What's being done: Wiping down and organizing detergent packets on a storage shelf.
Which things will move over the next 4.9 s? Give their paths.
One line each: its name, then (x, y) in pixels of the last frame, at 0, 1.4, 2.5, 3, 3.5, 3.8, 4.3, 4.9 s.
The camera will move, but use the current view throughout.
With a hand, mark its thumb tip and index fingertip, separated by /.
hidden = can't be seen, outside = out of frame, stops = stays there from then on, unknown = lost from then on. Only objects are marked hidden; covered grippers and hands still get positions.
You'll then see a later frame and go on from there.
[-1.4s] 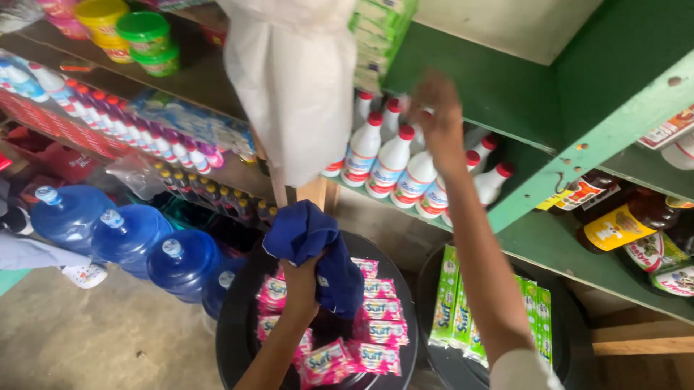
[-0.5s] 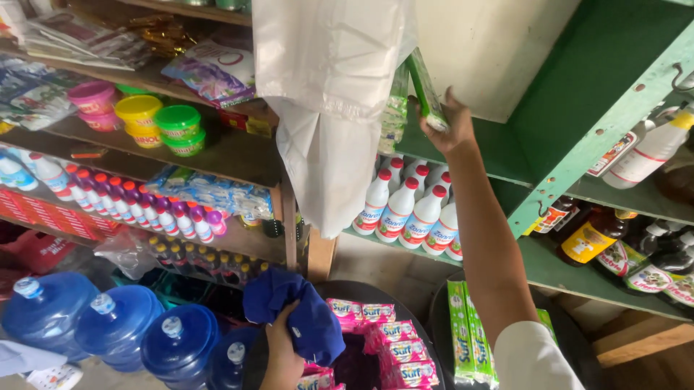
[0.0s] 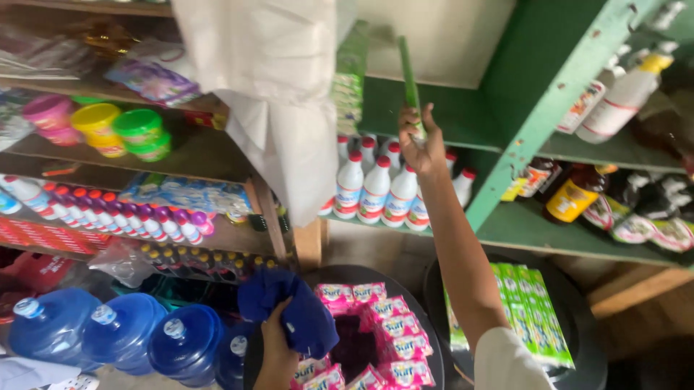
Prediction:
blue cloth: (287, 307) (435, 171) (464, 254) (531, 351) (556, 363) (531, 361) (452, 360) (460, 362)
long green Surf detergent bar: (410, 89) (486, 268) (478, 230) (546, 323) (575, 336) (564, 302) (544, 282) (535, 282)
left hand: (285, 303)/(287, 300) (430, 177)/(414, 180) (504, 273)/(475, 263) (546, 373)/(525, 364) (549, 367)/(545, 363) (524, 365)/(522, 356) (459, 368)/(451, 363) (466, 367)/(460, 362)
right hand: (436, 102)/(418, 101) (540, 294)/(488, 275) (518, 285)/(486, 279) (556, 339)/(541, 334) (575, 341)/(565, 343) (562, 297)/(560, 308) (541, 284)/(545, 281) (545, 300)/(546, 292)

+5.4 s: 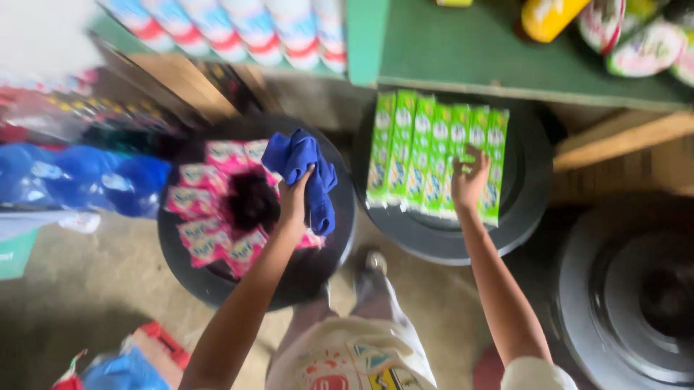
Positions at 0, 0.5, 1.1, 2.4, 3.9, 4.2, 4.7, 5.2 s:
blue cloth: (301, 171) (132, 133) (94, 88) (99, 126) outside (377, 86) (416, 160) (472, 263)
long green Surf detergent bar: hidden hidden hidden outside (275, 176) (331, 143) (452, 178) (570, 217)
left hand: (320, 162)/(308, 165) (141, 135)/(148, 122) (109, 102)/(122, 92) (95, 127)/(104, 108) outside (377, 145)/(374, 106) (439, 183)/(427, 165) (457, 283)/(463, 261)
right hand: (457, 161)/(466, 145) outside outside outside (374, 194)/(340, 149) (440, 203)/(373, 173) (423, 239)/(402, 240) (502, 263)/(483, 262)

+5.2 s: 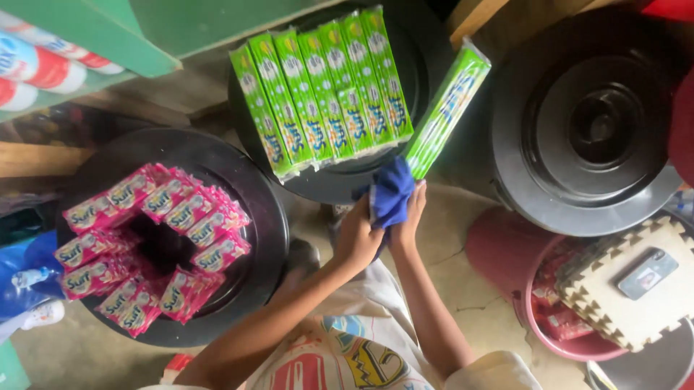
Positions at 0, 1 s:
blue cloth: (390, 195) (316, 152)
left hand: (384, 221)/(382, 197) (328, 157)/(328, 157)
right hand: (418, 181)/(402, 188) (473, 186)/(467, 146)

